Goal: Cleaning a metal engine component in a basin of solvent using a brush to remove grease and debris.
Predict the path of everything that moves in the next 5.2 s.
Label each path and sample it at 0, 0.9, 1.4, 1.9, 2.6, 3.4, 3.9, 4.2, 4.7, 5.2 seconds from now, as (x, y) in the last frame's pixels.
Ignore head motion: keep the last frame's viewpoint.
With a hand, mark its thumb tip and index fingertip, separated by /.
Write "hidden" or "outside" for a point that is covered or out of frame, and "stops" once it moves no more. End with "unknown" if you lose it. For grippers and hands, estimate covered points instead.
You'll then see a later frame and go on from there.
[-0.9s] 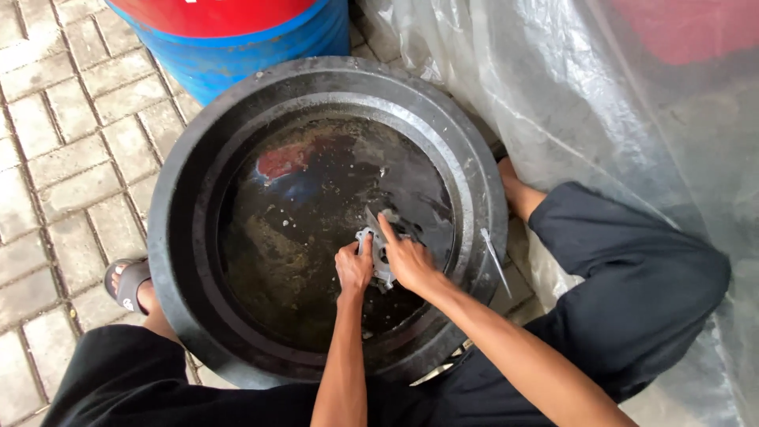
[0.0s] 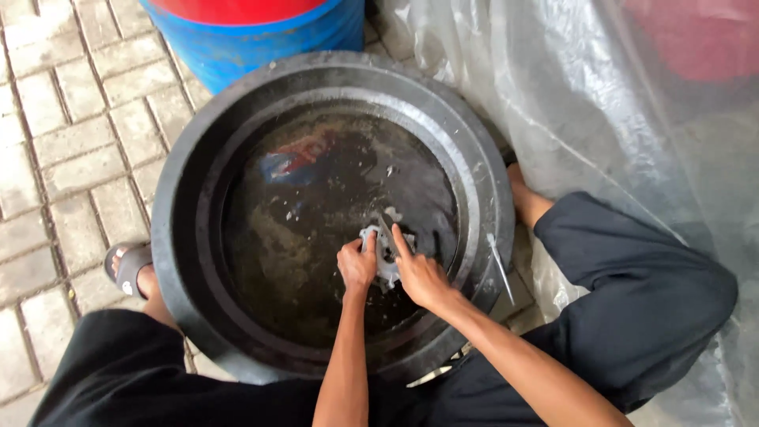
dark scrubbing brush: (388, 234) (426, 224) (395, 235) (387, 233) (387, 215) (386, 238) (387, 234) (379, 213) (378, 211) (374, 216)
right hand: (400, 260)/(396, 224) (424, 243)/(430, 219) (406, 263)/(397, 228) (395, 262)/(384, 228) (388, 240)/(381, 204) (392, 266)/(389, 230) (392, 259)/(384, 220) (383, 236)/(375, 202) (382, 239)/(373, 205) (377, 240)/(373, 207)

